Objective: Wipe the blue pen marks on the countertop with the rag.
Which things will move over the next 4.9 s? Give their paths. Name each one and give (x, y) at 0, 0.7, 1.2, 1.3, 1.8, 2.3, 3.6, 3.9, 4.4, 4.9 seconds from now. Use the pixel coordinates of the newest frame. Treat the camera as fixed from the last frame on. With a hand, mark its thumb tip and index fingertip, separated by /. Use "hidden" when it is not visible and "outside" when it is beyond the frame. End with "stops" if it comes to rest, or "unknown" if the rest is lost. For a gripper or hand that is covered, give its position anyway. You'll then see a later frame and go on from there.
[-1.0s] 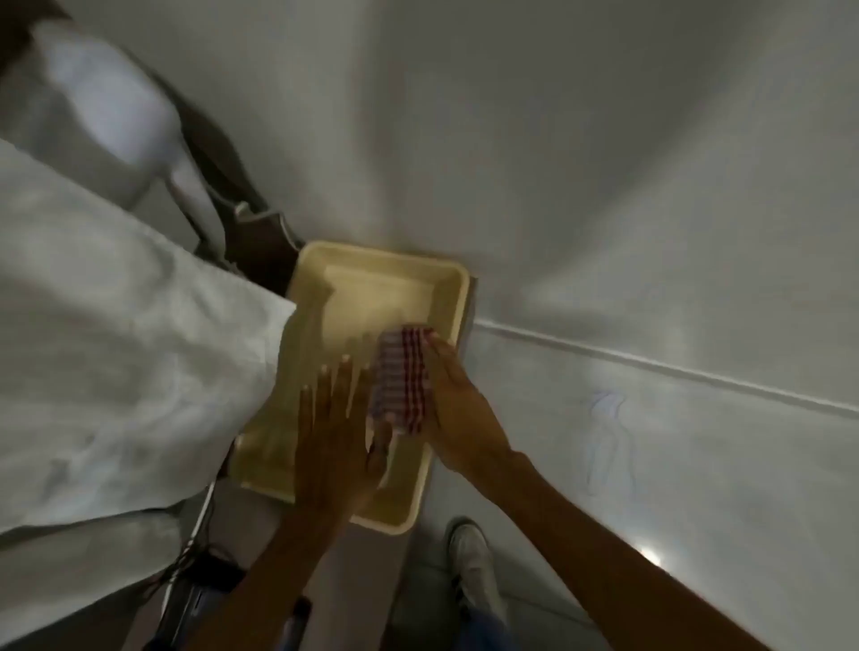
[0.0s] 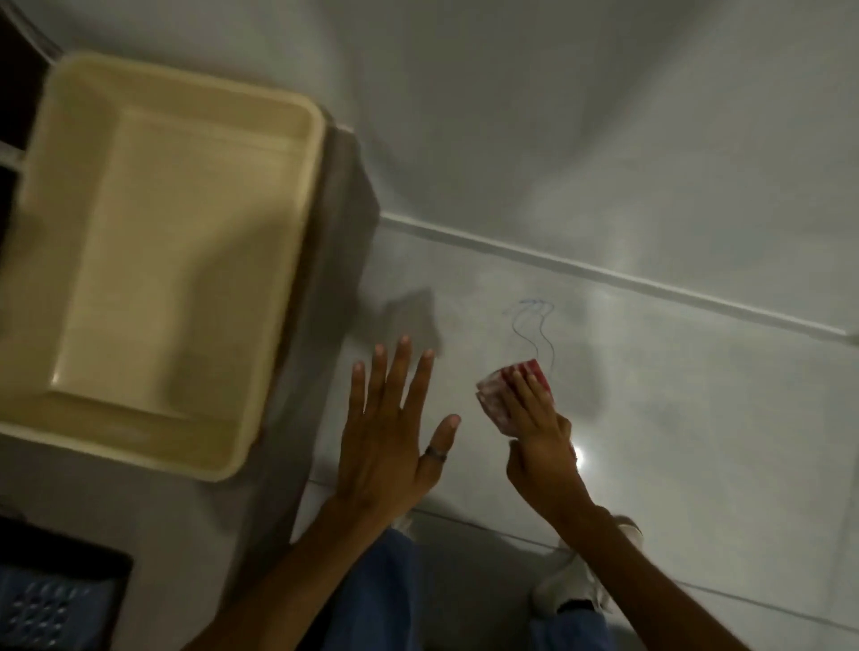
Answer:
red and white checked rag: (513, 395) (539, 397) (526, 391) (558, 387) (552, 367) (554, 340) (506, 311) (525, 314) (520, 354) (503, 408)
left hand: (455, 415)/(422, 348) (467, 370)/(461, 341) stops
right hand: (524, 446)/(509, 386) (527, 418)/(541, 386) (525, 413)/(524, 384) (547, 406)/(556, 378) (538, 381)/(551, 354) (534, 347)/(552, 323) (496, 326)/(502, 297) (508, 329)/(518, 302) (506, 371)/(514, 343) (500, 431)/(493, 403)

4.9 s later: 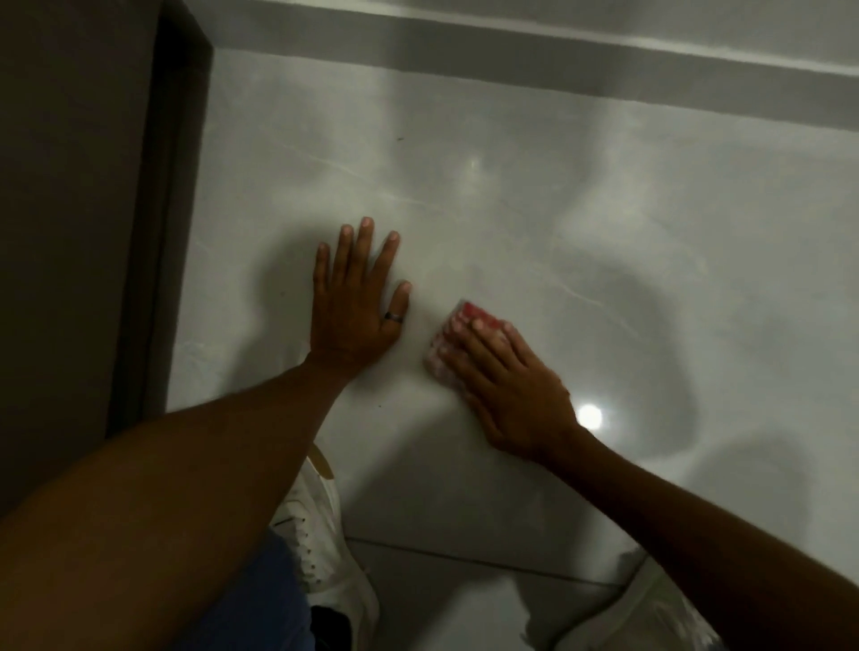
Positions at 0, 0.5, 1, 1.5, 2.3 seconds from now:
red and white checked rag: (468, 344) (496, 190) (527, 306) (495, 140) (504, 353)
left hand: (402, 281)/(386, 227) (402, 277)/(388, 226) (400, 277)/(388, 226) (399, 279)/(387, 227) (421, 288)/(410, 327)
right hand: (466, 385)/(448, 337) (471, 221)/(486, 170) (522, 342)/(510, 295) (466, 165)/(487, 118) (520, 308)/(495, 307)

